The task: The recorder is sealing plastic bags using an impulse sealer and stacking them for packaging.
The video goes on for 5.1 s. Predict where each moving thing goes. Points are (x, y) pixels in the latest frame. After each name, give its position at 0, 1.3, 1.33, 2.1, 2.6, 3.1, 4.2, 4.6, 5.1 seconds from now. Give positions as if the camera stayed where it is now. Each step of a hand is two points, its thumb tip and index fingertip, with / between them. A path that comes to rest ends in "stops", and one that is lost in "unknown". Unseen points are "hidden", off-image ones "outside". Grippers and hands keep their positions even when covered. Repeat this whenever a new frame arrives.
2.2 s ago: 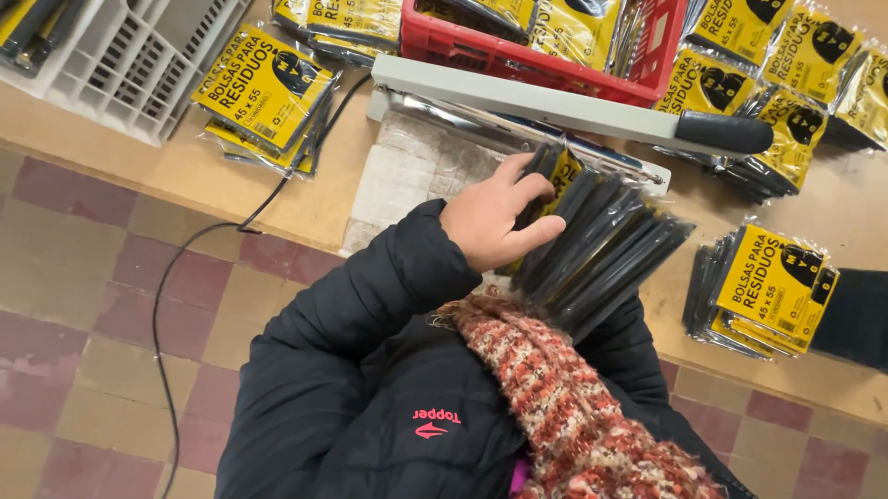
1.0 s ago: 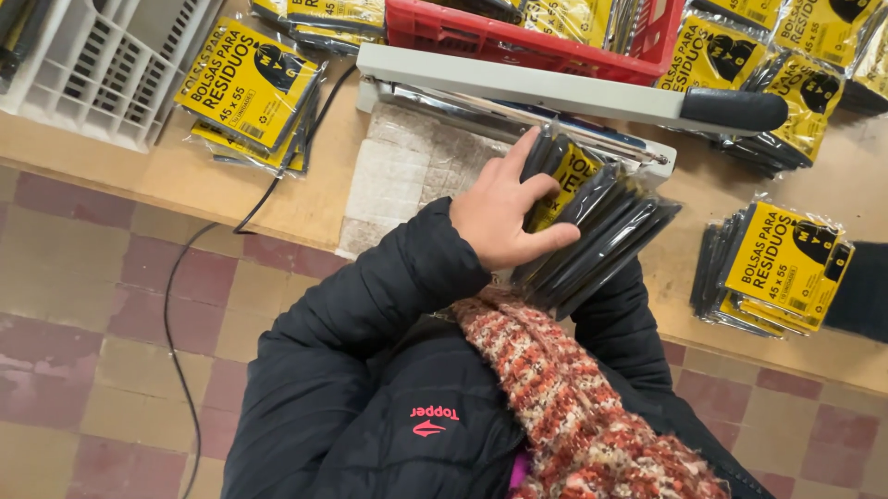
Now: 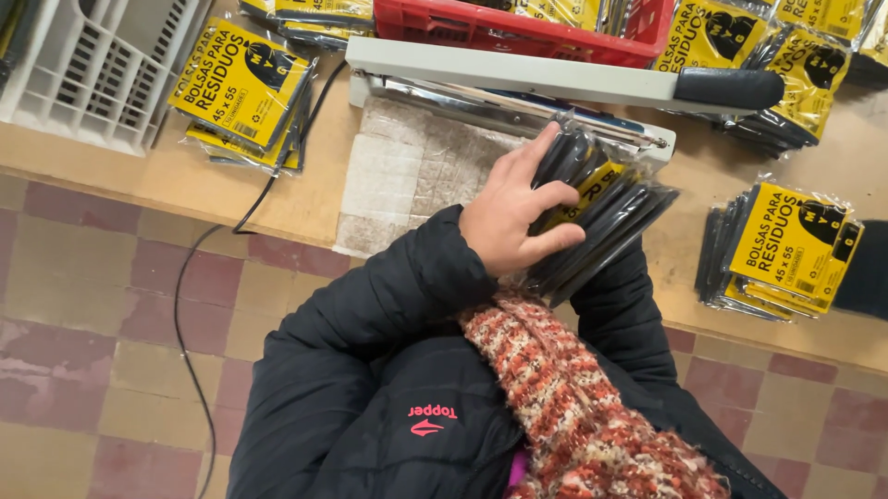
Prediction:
bundle of yellow-and-black bag packets: (588, 213) (563, 181) (558, 183) (577, 222) (780, 325) outside outside outside outside
left hand: (564, 227)/(577, 197) (514, 237)/(490, 119) (504, 243)/(482, 122) (527, 169)/(563, 185) (684, 287)/(705, 265) outside outside outside/(868, 243) outside/(870, 236)
right hand: (592, 181)/(572, 153) (533, 218)/(531, 177) (530, 218)/(530, 177) (542, 233)/(563, 196) (783, 395)/(799, 329) outside outside outside outside

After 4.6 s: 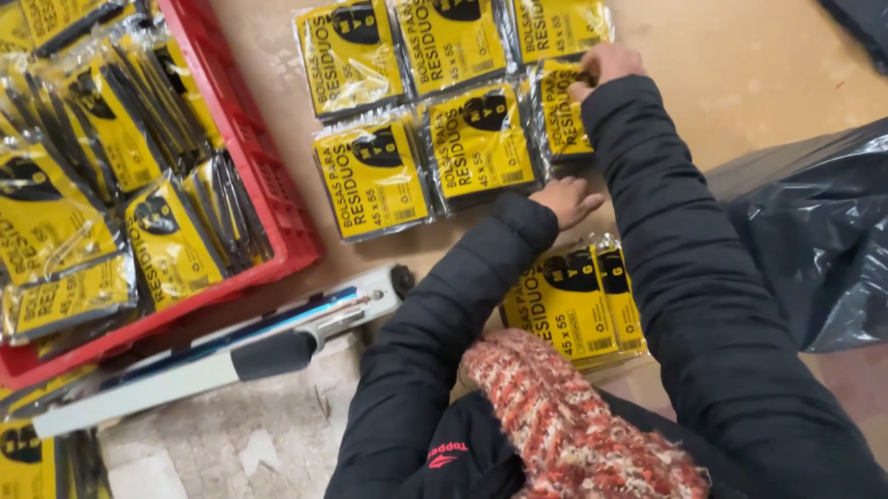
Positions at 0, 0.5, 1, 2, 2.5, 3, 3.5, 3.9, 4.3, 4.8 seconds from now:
bundle of yellow-and-black bag packets: (572, 111) (535, 121) (535, 121) hidden hidden hidden hidden hidden hidden hidden
impulse sealer arm with black handle: (180, 381) (180, 381) (180, 381) (180, 381) (180, 381) (180, 381) (180, 381) (180, 381) (180, 381) (246, 317)
yellow garbage bag packet: (25, 457) (25, 457) (25, 457) (70, 427) (129, 392) (103, 446) (235, 431) (256, 394) (250, 387) (254, 383)
left hand: (601, 202)/(584, 197) (466, 286)/(458, 271) (174, 423)/(159, 445) (58, 427)/(39, 433) (72, 401)/(56, 402) outside (119, 458)/(129, 447) (175, 390)/(160, 386) (182, 381)/(167, 386) (177, 379)/(166, 393)
right hand: (577, 85)/(595, 59) (545, 108)/(552, 87) (373, 344)/(354, 341) (399, 337)/(404, 308) (352, 357)/(354, 336) (137, 440)/(115, 405) (229, 395)/(230, 391) (250, 342)/(253, 340) (247, 332)/(249, 320) (188, 316)/(214, 304)

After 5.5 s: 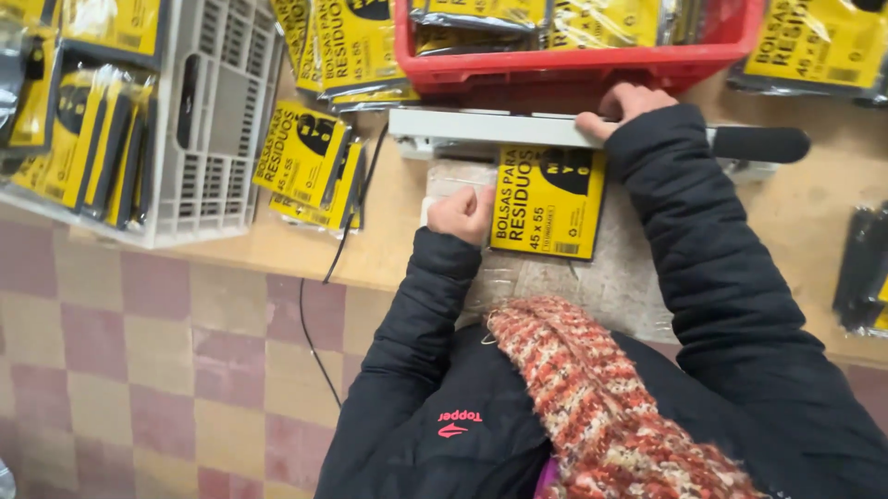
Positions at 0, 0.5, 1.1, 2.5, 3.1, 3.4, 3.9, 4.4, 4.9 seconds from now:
impulse sealer arm with black handle: (597, 133) (593, 130) (602, 132) (619, 148) (622, 100) stops
yellow garbage bag packet: (547, 201) (553, 202) (553, 202) (565, 210) (615, 209) (759, 246) (737, 262) stops
yellow garbage bag packet: (301, 152) (301, 152) (301, 152) (301, 152) (301, 152) (313, 138) (298, 130) (486, 233) (520, 247)
left hand: (487, 188)/(473, 211) (536, 121)/(519, 109) (536, 131)/(520, 122) (549, 228)/(521, 182) (539, 233)/(529, 198) (339, 137)/(313, 122) (320, 143)/(311, 131) (474, 215)/(452, 184) (495, 207)/(490, 195)
right hand: (579, 124)/(607, 112) (584, 124)/(610, 109) (585, 125)/(610, 115) (613, 117)/(618, 110) (634, 177)/(655, 162) (735, 197)/(750, 187) (574, 210)/(584, 192) (528, 197)/(521, 191) (571, 216)/(573, 197)

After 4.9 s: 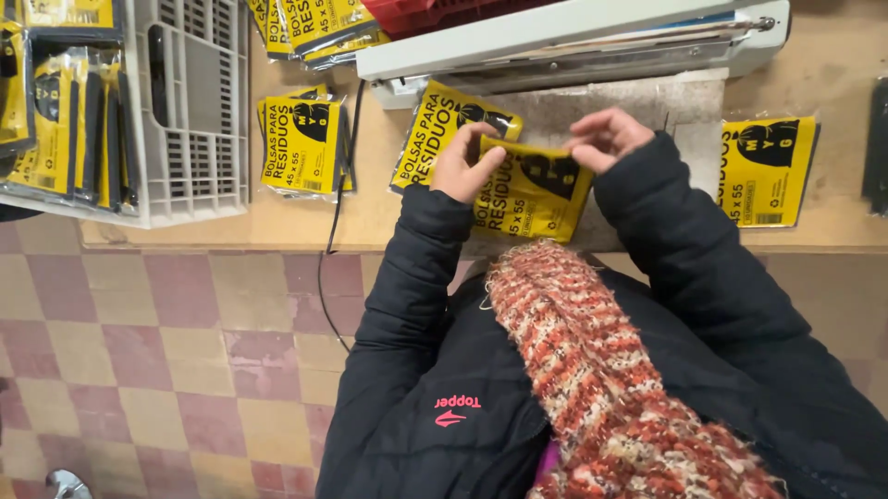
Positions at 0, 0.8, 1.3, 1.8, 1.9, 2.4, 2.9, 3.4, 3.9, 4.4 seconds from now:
impulse sealer arm with black handle: (604, 21) (604, 21) (604, 21) (604, 21) (604, 21) (604, 21) (604, 21) (604, 21) (613, 29) (582, 82)
yellow garbage bag packet: (530, 190) (547, 176) (539, 145) (539, 119) (544, 117) (569, 77) (532, 141) (541, 124) (539, 127) (547, 143)
yellow garbage bag packet: (451, 136) (375, 157) (354, 144) stops
left hand: (498, 152)/(492, 141) (351, 150)/(339, 150) (485, 107)/(493, 103) (484, 84)/(470, 89) (485, 84)/(471, 92) (466, 141)/(462, 130) (471, 93)/(467, 91) (480, 95)/(466, 100) (477, 93)/(467, 102) (462, 134)/(450, 149)
right hand: (580, 149)/(581, 129) (595, 140)/(590, 137) (603, 99)/(603, 96) (590, 53)/(605, 47) (591, 50)/(605, 42) (654, 104)/(674, 109) (596, 82)/(610, 78) (596, 62)/(608, 42) outside (547, 69)/(580, 47)

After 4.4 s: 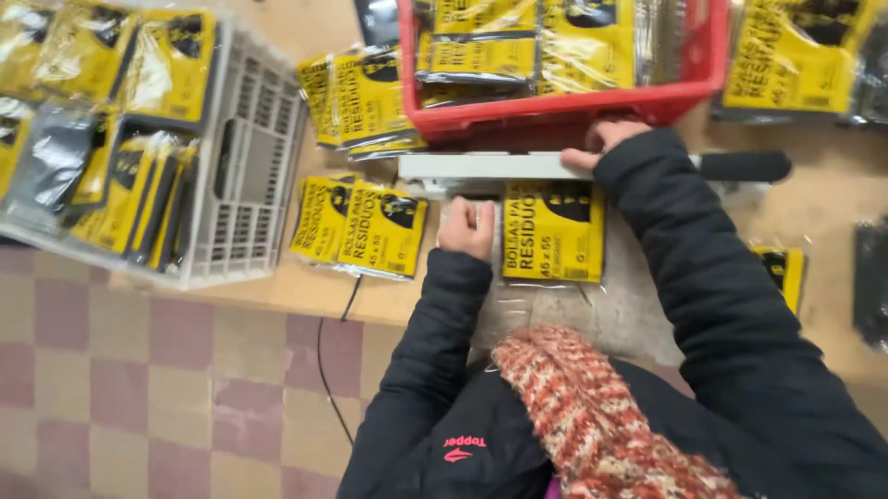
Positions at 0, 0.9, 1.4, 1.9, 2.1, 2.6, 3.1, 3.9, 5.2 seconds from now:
impulse sealer arm with black handle: (594, 166) (603, 153) (601, 151) (627, 138) (645, 141) stops
yellow garbage bag packet: (552, 231) (552, 231) (552, 231) (552, 231) (569, 204) (728, 263) (721, 315) (718, 296) (779, 269)
yellow garbage bag packet: (383, 233) (382, 213) (375, 216) (383, 253) (395, 250) (486, 257) (542, 227) (542, 227) (560, 263)
left hand: (483, 198)/(470, 210) (367, 183)/(350, 177) (343, 217)/(331, 210) (328, 246)/(337, 235) (348, 247)/(354, 238) (437, 245)/(442, 240) (651, 277)/(660, 242) (632, 255)/(635, 248) (520, 209)/(517, 207)
right hand: (564, 151)/(593, 136) (575, 144)/(605, 132) (576, 140)/(603, 131) (633, 138)/(627, 133) (585, 202)/(607, 179) (737, 261)/(750, 238) (711, 325)/(715, 288) (730, 242)/(753, 237) (610, 216)/(611, 213)

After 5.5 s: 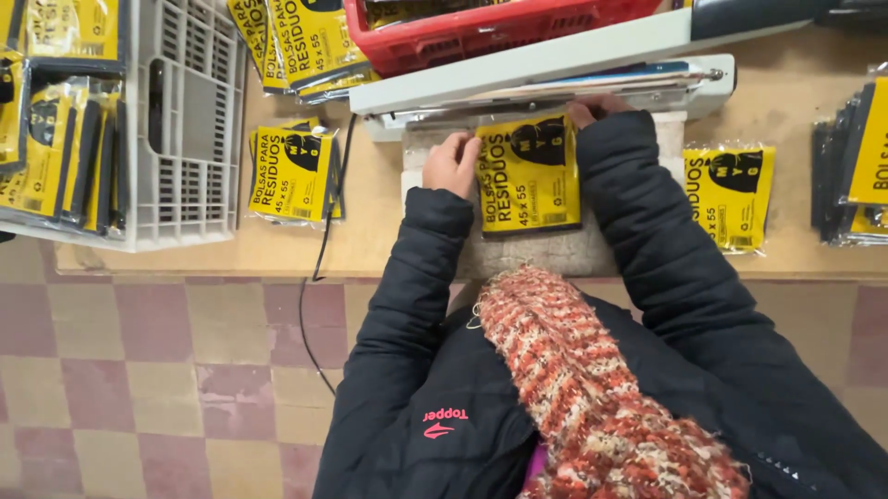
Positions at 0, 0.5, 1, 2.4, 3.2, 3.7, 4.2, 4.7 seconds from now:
impulse sealer arm with black handle: (597, 49) (597, 49) (567, 64) (559, 79) (578, 59) (570, 45) stops
yellow garbage bag packet: (529, 173) (515, 150) (512, 151) (521, 145) (521, 145) (534, 145) (709, 179) (721, 155)
yellow garbage bag packet: (291, 175) (291, 175) (291, 175) (247, 23) (367, 191) (404, 201) (479, 212) (506, 162)
left hand: (474, 143)/(472, 140) (461, 112)/(447, 119) (459, 114)/(449, 125) (223, 44)/(194, 28) (335, 209)/(326, 196) (366, 209)/(353, 195) (433, 198)/(428, 180) (455, 123)/(451, 126)
right hand: (572, 107)/(575, 107) (559, 84)/(575, 83) (523, 45)/(555, 39) (537, 78)/(560, 64) (571, 50)/(575, 44) (572, 143)/(590, 115) (674, 179)/(710, 148) (554, 106)/(561, 105)

